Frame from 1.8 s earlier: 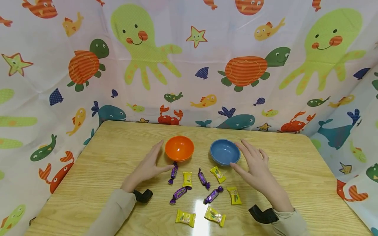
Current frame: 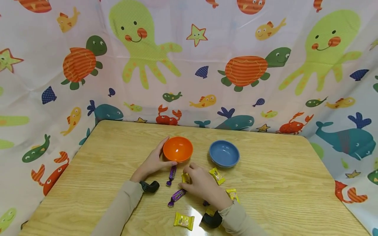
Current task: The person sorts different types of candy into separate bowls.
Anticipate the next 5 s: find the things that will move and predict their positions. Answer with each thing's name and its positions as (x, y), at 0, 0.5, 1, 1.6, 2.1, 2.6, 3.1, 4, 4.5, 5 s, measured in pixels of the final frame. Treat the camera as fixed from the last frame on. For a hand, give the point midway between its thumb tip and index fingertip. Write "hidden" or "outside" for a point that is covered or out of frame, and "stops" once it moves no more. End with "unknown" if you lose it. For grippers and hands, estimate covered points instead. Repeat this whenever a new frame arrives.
yellow wrapped candy: (186, 180) (186, 178) (186, 174) (185, 145) (177, 150) stops
right hand: (183, 179) (185, 177) (186, 175) (184, 146) (178, 150) (178, 151) (178, 149) (218, 171) (219, 178) (220, 179)

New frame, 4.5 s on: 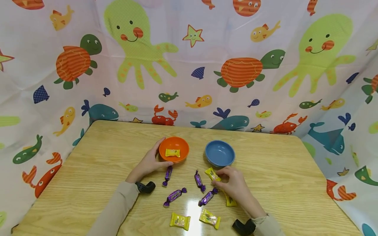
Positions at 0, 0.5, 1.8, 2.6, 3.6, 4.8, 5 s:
yellow wrapped candy: (213, 176) (213, 176) (212, 176) (195, 151) (172, 155) stops
right hand: (214, 178) (216, 179) (216, 178) (198, 152) (176, 156) (177, 157) (179, 160)

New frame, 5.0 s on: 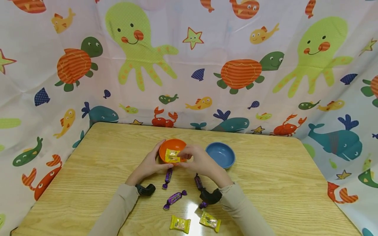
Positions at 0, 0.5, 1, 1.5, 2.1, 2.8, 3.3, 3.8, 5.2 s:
yellow wrapped candy: (180, 224) (180, 224) (180, 224) (181, 223) (180, 223) (181, 210) (182, 181) (179, 150) (172, 152)
right hand: (179, 161) (183, 186) (181, 215) (180, 223) (180, 222) (181, 210) (182, 182) (178, 152) (177, 154)

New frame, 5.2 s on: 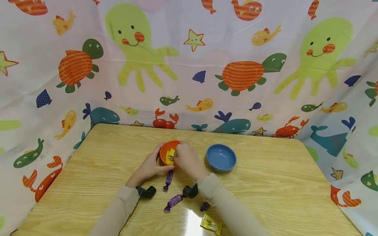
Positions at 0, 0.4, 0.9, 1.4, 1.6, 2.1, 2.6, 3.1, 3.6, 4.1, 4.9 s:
yellow wrapped candy: (231, 203) (231, 203) (231, 203) (231, 203) (231, 203) (231, 203) (233, 205) (229, 207) (229, 202) (224, 190) (195, 155)
right hand: (178, 156) (178, 150) (200, 153) (221, 178) (227, 188) (235, 194) (232, 199) (231, 205) (230, 203) (226, 191) (197, 158)

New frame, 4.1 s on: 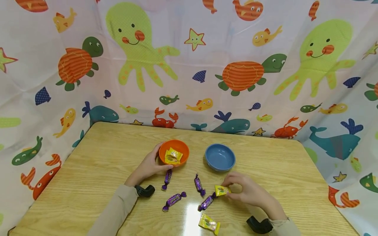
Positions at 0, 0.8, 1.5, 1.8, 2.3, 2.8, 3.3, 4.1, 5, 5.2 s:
yellow wrapped candy: (223, 191) (194, 156) (174, 157) stops
right hand: (224, 191) (196, 158) (178, 157) (178, 158) (179, 157) (178, 157) (190, 169) (211, 223) (209, 225) (208, 221)

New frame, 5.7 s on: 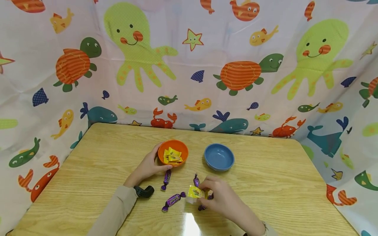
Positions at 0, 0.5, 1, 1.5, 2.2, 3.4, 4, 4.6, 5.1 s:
yellow wrapped candy: (197, 193) (181, 158) (174, 151) (173, 151) (177, 154) stops
purple twist-wrapped candy: (173, 200) (173, 200) (173, 200) (173, 200) (173, 200) (173, 200) (173, 206) (179, 218) (183, 210)
left hand: (170, 153) (170, 153) (170, 153) (170, 152) (170, 153) (172, 142) (192, 137) (211, 146) (213, 151)
right hand: (199, 195) (184, 162) (180, 152) (180, 155) (180, 150) (179, 193) (177, 205) (182, 216) (187, 209)

